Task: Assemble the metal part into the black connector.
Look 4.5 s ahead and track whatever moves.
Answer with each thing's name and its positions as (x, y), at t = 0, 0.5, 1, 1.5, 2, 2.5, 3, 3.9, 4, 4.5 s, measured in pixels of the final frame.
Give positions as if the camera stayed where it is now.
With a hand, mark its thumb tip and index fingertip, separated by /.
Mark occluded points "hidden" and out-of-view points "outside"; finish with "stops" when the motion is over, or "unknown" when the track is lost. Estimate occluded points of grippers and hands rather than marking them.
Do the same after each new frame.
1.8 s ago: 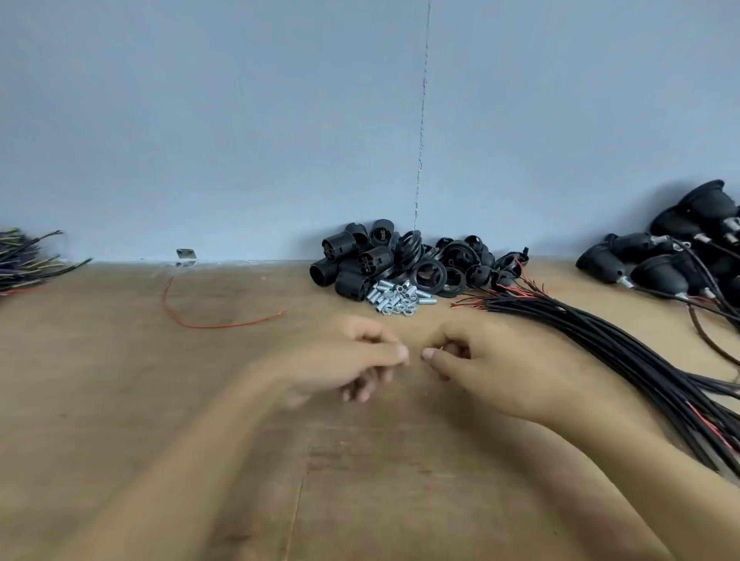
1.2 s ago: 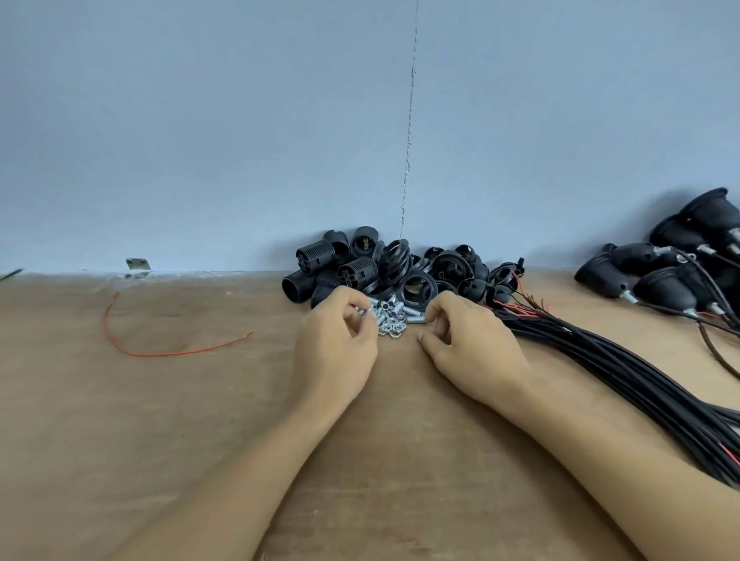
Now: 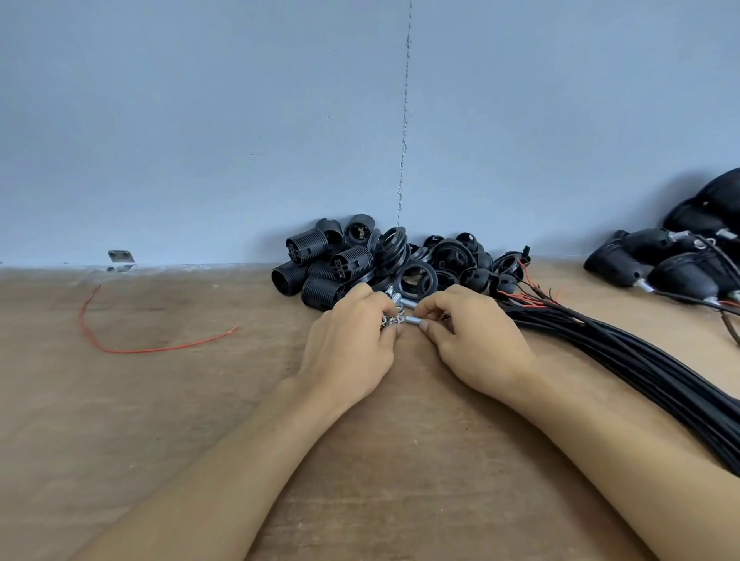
left hand: (403, 318)/(399, 310) (394, 305)/(397, 293) (397, 311)/(403, 294) (398, 311)/(405, 293) (394, 305)/(409, 294) (399, 306)/(406, 291) stops
right hand: (421, 320)/(411, 311) (419, 310)/(409, 302) (416, 313)/(409, 304) (417, 312)/(407, 305) (418, 311)/(407, 304) (420, 303)/(409, 300) (420, 298)/(414, 314) (415, 295)/(415, 321) (422, 279)/(418, 328) (419, 286)/(419, 313)

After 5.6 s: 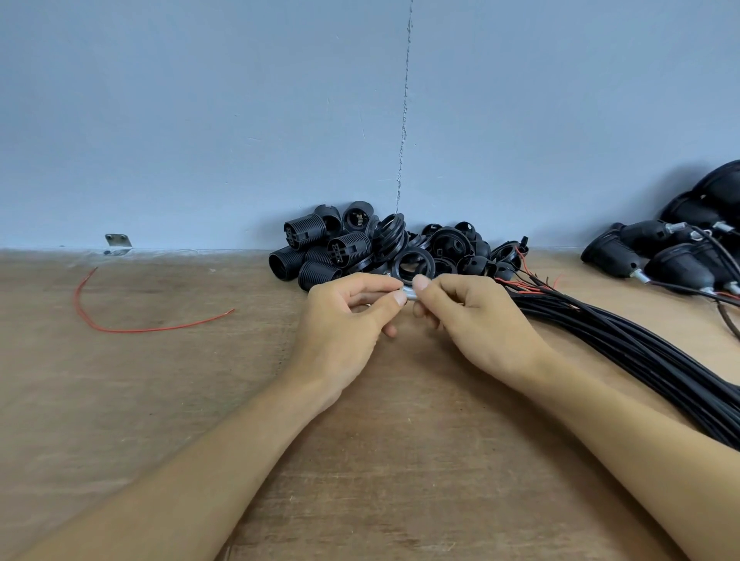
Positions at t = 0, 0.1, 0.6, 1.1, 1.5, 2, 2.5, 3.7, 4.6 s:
black domed connector cap: (474, 266) (474, 266) (474, 266) (474, 266) (477, 269) (480, 270) (486, 275) (425, 320) (412, 319)
left hand: (402, 293)/(405, 283) (401, 293)/(405, 283) (399, 297)/(405, 287) (402, 299)/(407, 290) (404, 307)/(409, 291) (403, 305)/(406, 290) (401, 305)/(405, 290) (410, 305)/(411, 288) (411, 306)/(416, 294)
right hand: (414, 278)/(416, 313) (415, 275)/(416, 307) (410, 295)/(411, 318) (414, 290)/(413, 322) (476, 275)/(470, 257) (483, 271)/(471, 250) (463, 273)/(465, 245) (417, 289)/(413, 299) (415, 295)/(411, 301)

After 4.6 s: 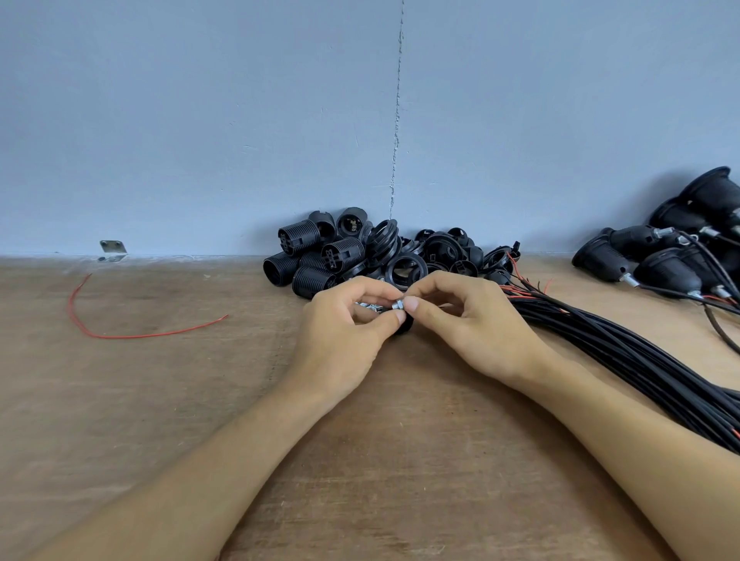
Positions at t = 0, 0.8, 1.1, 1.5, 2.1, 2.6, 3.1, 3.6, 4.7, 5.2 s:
silver threaded metal tube: (399, 305) (413, 284) (413, 282) (410, 285) (419, 293) (413, 290) (416, 294) (414, 293) (423, 303) hidden
small silver nut: (397, 305) (410, 284) (410, 282) (406, 285) (414, 293) (411, 290) (414, 294) (413, 293) (420, 303) hidden
black domed connector cap: (402, 324) (393, 288) (393, 286) (394, 284) (401, 293) (398, 291) (400, 295) (401, 295) (406, 307) (403, 302)
left hand: (403, 310)/(407, 299) (377, 292)/(380, 290) (379, 287)/(383, 295) (389, 290)/(380, 297) (398, 310)/(396, 278) (395, 307)/(393, 278) (399, 309)/(395, 280) (401, 303)/(396, 281) (420, 331)/(419, 289) (413, 305)/(420, 310)
right hand: (407, 299)/(403, 306) (420, 281)/(417, 286) (421, 279)/(417, 284) (416, 281)/(414, 286) (423, 266)/(432, 319) (419, 276)/(424, 293) (423, 273)/(428, 310) (420, 276)/(422, 303) (420, 273)/(453, 317) (415, 280)/(432, 316)

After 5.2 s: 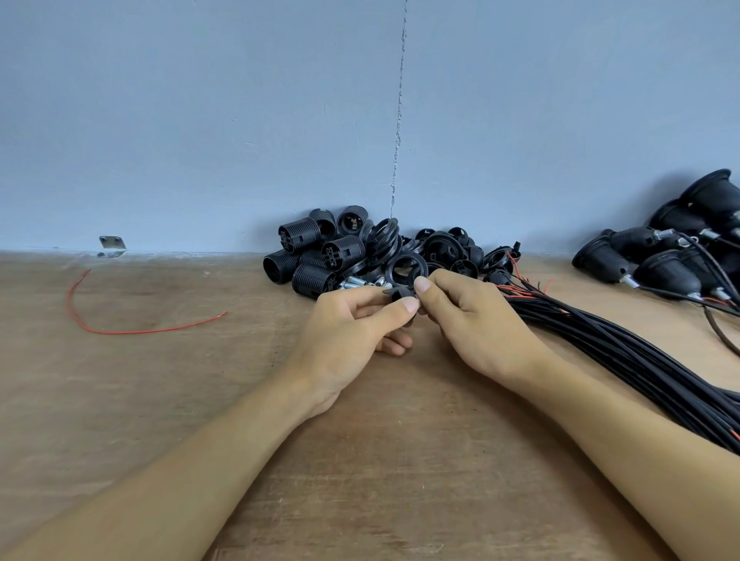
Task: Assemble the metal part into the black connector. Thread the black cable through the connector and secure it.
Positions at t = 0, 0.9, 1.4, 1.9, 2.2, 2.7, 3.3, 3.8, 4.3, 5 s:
silver threaded metal tube: hidden hidden hidden hidden hidden hidden hidden (367, 304) (378, 309) (390, 310)
black domed connector cap: (404, 300) (398, 308) (405, 315) (393, 303) (381, 297) (373, 293) (379, 293) (386, 296) (397, 300) (412, 299)
black cable with red wire ends: hidden hidden (487, 273) (395, 258) (402, 276) (404, 288) (407, 298) (447, 290) (451, 291) (461, 279)
left hand: (413, 304)/(420, 308) (420, 316)/(407, 300) (425, 326)/(415, 313) (408, 315)/(412, 293) (399, 304)/(397, 285) (392, 306)/(371, 279) (399, 310)/(383, 279) (398, 309)/(395, 276) (405, 316)/(408, 281) (427, 314)/(430, 283)
right hand: (415, 278)/(432, 315) (509, 301)/(508, 297) (521, 275)/(508, 270) (413, 271)/(396, 266) (415, 295)/(401, 287) (420, 288)/(411, 296) (426, 291)/(417, 301) (413, 290)/(419, 305) (416, 289)/(424, 305) (430, 274)/(429, 278)

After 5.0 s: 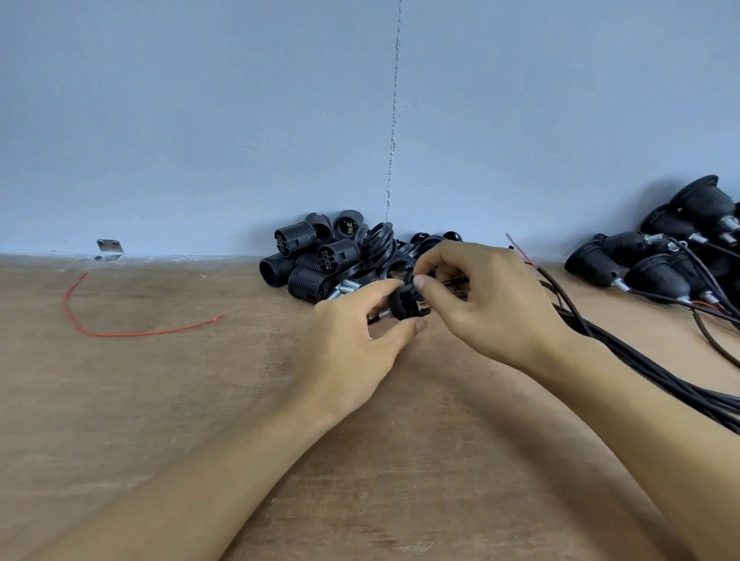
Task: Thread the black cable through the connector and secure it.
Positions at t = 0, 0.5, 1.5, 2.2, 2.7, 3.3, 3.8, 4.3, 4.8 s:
silver threaded metal tube: (384, 312) (406, 308) (403, 299) (391, 281) (388, 277) (402, 292) (411, 299) (413, 306) (416, 319)
small silver nut: hidden hidden hidden (387, 277) (383, 276) (397, 292) (403, 301) (408, 309) (414, 317)
black domed connector cap: (405, 302) (390, 281) (391, 278) (375, 262) (367, 268) (384, 284) (398, 293) (401, 297) (403, 314)
black cable with red wire ends: (453, 282) (456, 195) (366, 220) (347, 232) (419, 276) (436, 296) (459, 295) (529, 303) (547, 289)
left hand: (420, 317)/(422, 286) (404, 280)/(403, 263) (397, 280)/(400, 268) (378, 256)/(378, 249) (377, 271)/(367, 265) (386, 281)/(379, 280) (403, 296)/(397, 295) (405, 302)/(401, 299) (408, 324)/(401, 308)
right hand: (423, 278)/(422, 281) (413, 274)/(406, 264) (402, 303)/(407, 306) (427, 305)/(442, 308) (458, 294)/(481, 298) (430, 297)/(440, 313) (475, 296)/(457, 291) (418, 305)/(416, 323) (423, 314)/(434, 311)

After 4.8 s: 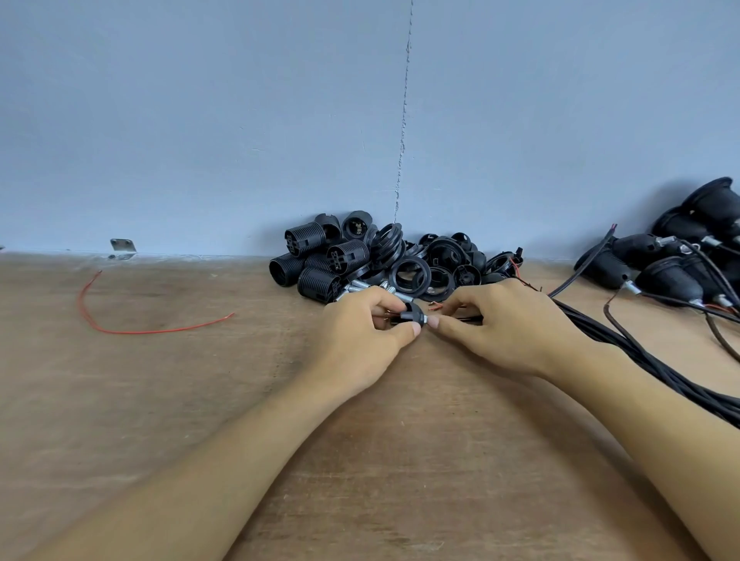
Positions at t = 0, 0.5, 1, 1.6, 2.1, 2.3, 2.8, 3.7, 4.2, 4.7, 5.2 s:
black domed connector cap: (413, 315) (414, 317) (415, 319) (429, 319) (432, 316) (430, 315) (434, 314) (442, 318) (442, 318) (443, 317) (460, 305)
black cable with red wire ends: (557, 290) (533, 305) (537, 310) (543, 308) (542, 309) (541, 308) (537, 312) (541, 316) (542, 316) (542, 313) (556, 313)
black ribbed socket body: (348, 257) (348, 257) (348, 257) (348, 257) (348, 257) (348, 257) (348, 257) (348, 257) (348, 257) (348, 257) (375, 261)
left hand: (417, 325)/(410, 309) (410, 340)/(409, 300) (398, 314)/(410, 318) (385, 299)/(392, 306) (390, 304)/(397, 311) (390, 304)/(397, 310) (359, 284)/(360, 274) (351, 285)/(329, 250) (374, 285)/(362, 249) (370, 282)/(361, 245) (380, 283)/(381, 272)
right hand: (432, 315)/(443, 312) (410, 324)/(398, 298) (418, 323)/(405, 305) (429, 321)/(408, 310) (428, 323)/(412, 308) (418, 322)/(407, 311) (420, 316)/(419, 321) (421, 323)/(419, 323) (420, 324)/(418, 322) (419, 322)/(420, 321) (437, 302)/(435, 301)

